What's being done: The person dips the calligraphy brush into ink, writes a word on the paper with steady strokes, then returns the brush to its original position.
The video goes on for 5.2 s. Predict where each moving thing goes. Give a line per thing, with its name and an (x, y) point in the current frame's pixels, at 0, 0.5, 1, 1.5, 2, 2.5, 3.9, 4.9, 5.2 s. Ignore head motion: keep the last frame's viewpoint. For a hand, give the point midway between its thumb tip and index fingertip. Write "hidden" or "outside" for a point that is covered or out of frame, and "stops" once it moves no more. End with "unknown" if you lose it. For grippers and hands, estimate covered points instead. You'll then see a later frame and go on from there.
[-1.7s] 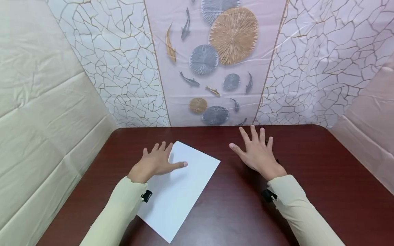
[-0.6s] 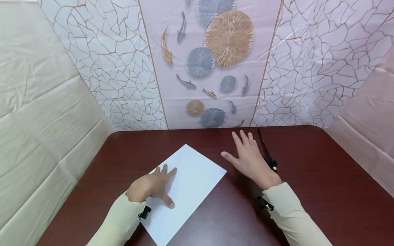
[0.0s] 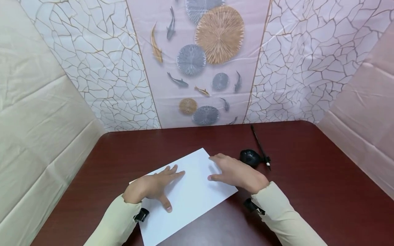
white sheet of paper: (180, 194) (190, 199) (199, 202) (205, 203) (206, 202) (206, 203) (213, 203) stops
left hand: (182, 190) (190, 195) (195, 199) (188, 200) (176, 193) (177, 194) (180, 194) (182, 197) (183, 197)
right hand: (214, 167) (214, 184) (219, 189) (225, 191) (225, 190) (226, 189) (269, 138) (267, 144) (263, 144)

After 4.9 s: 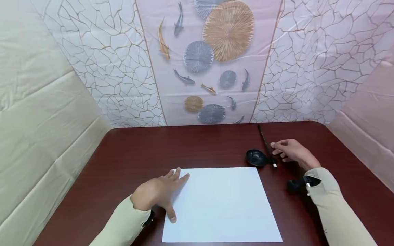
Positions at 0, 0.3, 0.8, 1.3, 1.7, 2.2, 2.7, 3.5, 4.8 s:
white sheet of paper: (219, 204) (219, 204) (219, 204) (219, 204) (219, 204) (219, 204) (219, 204) (223, 202) (226, 200)
black calligraphy brush: (267, 146) (266, 146) (265, 145) (268, 144) (273, 139) (278, 136) (282, 128) (275, 119) (265, 126)
right hand: (274, 144) (270, 145) (268, 149) (270, 147) (273, 141) (278, 137) (276, 135) (271, 128) (262, 135)

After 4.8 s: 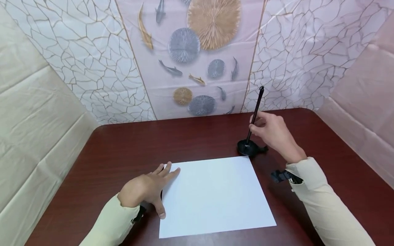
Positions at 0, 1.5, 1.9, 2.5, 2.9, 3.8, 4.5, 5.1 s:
black calligraphy brush: (254, 116) (264, 109) (259, 108) (237, 120) (220, 130) (207, 144) (206, 148) (211, 145)
left hand: (178, 190) (172, 186) (174, 186) (176, 186) (181, 185) (186, 183) unknown
right hand: (253, 124) (258, 117) (249, 120) (230, 131) (216, 140) (203, 151) (203, 156) (207, 152)

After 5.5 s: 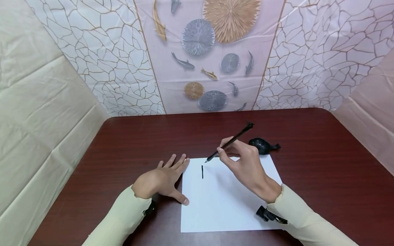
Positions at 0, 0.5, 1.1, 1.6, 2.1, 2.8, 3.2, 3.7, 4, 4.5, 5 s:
black calligraphy brush: (228, 143) (224, 146) (223, 148) (221, 150) (225, 147) (223, 151) (224, 149) (228, 146) (239, 145) (239, 148) (238, 150)
right hand: (222, 149) (219, 152) (219, 155) (221, 157) (222, 152) (222, 158) (222, 154) (225, 151) (232, 150) (233, 152) (232, 154)

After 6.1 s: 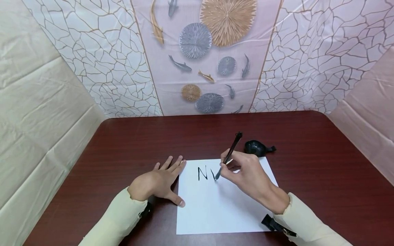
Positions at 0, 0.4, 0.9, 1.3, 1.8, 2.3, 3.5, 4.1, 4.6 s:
black calligraphy brush: (228, 156) (231, 153) (234, 150) (241, 147) (246, 150) (245, 151) (243, 152) stops
right hand: (227, 163) (229, 159) (232, 154) (236, 152) (239, 153) (239, 155) stops

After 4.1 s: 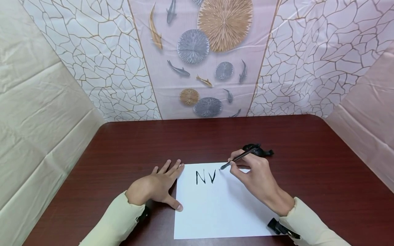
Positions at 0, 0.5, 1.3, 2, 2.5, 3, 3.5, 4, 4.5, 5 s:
black calligraphy brush: (239, 158) (239, 158) (239, 157) (239, 157) (239, 158) (236, 161) (245, 154) (248, 151) (247, 152) (245, 153)
right hand: (235, 161) (235, 161) (235, 161) (235, 161) (234, 163) (233, 167) (239, 160) (243, 157) stops

